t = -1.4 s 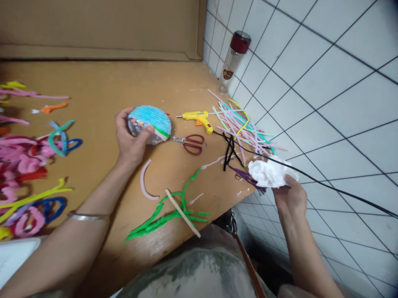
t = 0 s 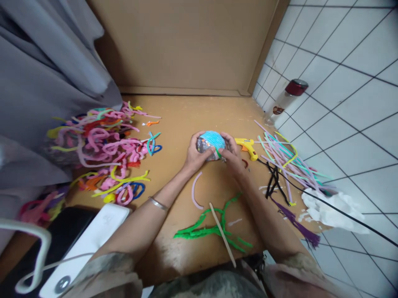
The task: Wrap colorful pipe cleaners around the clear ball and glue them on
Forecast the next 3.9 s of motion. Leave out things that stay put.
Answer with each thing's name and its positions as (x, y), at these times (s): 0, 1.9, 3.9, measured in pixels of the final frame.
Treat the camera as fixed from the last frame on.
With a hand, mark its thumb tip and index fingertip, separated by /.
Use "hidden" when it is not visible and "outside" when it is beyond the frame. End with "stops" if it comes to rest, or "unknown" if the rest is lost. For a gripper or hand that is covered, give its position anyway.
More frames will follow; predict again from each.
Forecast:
left hand: (215, 148)/(204, 134) (210, 149)/(203, 135) (196, 135)/(201, 138)
right hand: (218, 149)/(219, 135) (211, 150)/(219, 138) (208, 155)/(222, 129)

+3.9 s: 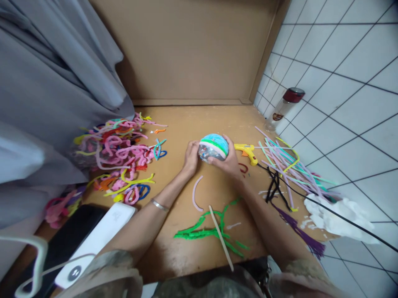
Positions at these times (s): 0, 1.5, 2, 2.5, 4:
clear ball wrapped with pipe cleaners: (213, 148) (204, 146) (208, 150) (213, 153) (208, 148)
red-handled scissors: (243, 168) (230, 162) (231, 163) hidden (224, 154)
left hand: (197, 141)/(202, 143) (210, 151)/(196, 136) (214, 156)/(202, 136) (218, 159)/(206, 140) (213, 154)/(200, 137)
right hand: (208, 159)/(221, 135) (233, 166)/(232, 162) (233, 166)/(231, 160) (226, 157)/(221, 152) (247, 156)/(246, 147)

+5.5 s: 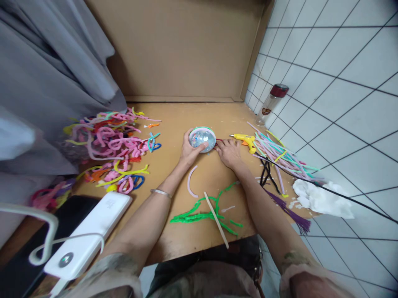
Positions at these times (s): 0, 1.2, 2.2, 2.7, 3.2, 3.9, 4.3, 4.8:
clear ball wrapped with pipe cleaners: (202, 139) (206, 140) (223, 136) (214, 143) (209, 141) (208, 141) stops
red-handled scissors: (220, 142) (238, 151) stops
right hand: (217, 148)/(216, 144) (212, 152)/(217, 133) (218, 145)/(234, 128) (210, 153)/(221, 132) (205, 152)/(218, 133) (206, 153)/(217, 131) (219, 149)/(216, 141) (220, 151)/(213, 151)

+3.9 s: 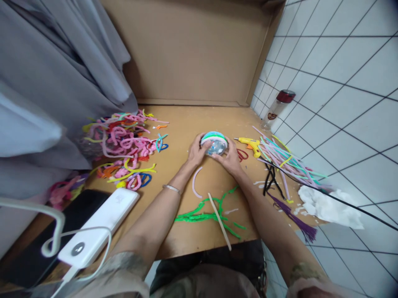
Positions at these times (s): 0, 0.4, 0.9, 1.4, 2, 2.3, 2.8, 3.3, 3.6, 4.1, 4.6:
left hand: (211, 142)/(208, 136) (215, 145)/(206, 132) (216, 145)/(205, 131) (216, 145)/(205, 131) (218, 146)/(207, 131) stops
right hand: (211, 155)/(223, 135) (224, 152)/(222, 144) (225, 154)/(218, 154) (226, 154)/(221, 152) (225, 155)/(218, 154) (225, 155)/(219, 153) (224, 152)/(221, 148) (226, 143)/(221, 144) (226, 141)/(222, 145) (226, 143)/(221, 142) (228, 143)/(225, 139)

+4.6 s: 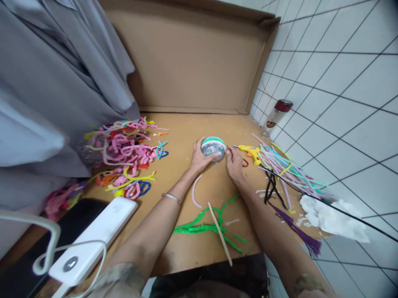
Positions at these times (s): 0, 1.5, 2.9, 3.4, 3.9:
red-handled scissors: (244, 162) (244, 162) hidden (234, 155) (233, 155)
left hand: (219, 155)/(206, 138) (220, 157)/(209, 138) (220, 159)/(207, 138) (218, 156)/(207, 138) (212, 151)/(208, 150)

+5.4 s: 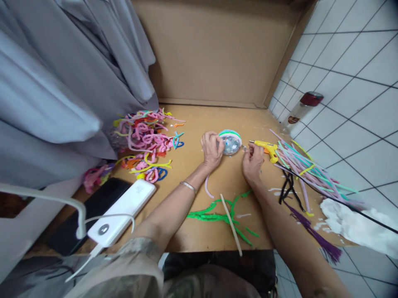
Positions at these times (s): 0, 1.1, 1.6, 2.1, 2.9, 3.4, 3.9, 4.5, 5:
red-handled scissors: (246, 150) (247, 150) (247, 150) (247, 150) (251, 157) stops
long fluffy pink pipe cleaner: hidden hidden hidden (167, 115) (183, 124) (204, 122) (211, 172) (223, 195) (227, 190)
tangled bunch of colorful pipe cleaners: (145, 136) (142, 134) (145, 133) (151, 132) (143, 137) (152, 131) (148, 137) (154, 140) (154, 140)
left hand: (222, 139)/(220, 143) (148, 128)/(157, 129) unknown
right hand: (248, 152)/(247, 146) (247, 153)/(247, 145) (246, 153)/(246, 146) (246, 153)/(245, 146) (215, 121)/(212, 131) (272, 111)/(262, 121) (270, 132)/(270, 141) (272, 140)/(281, 142) unknown

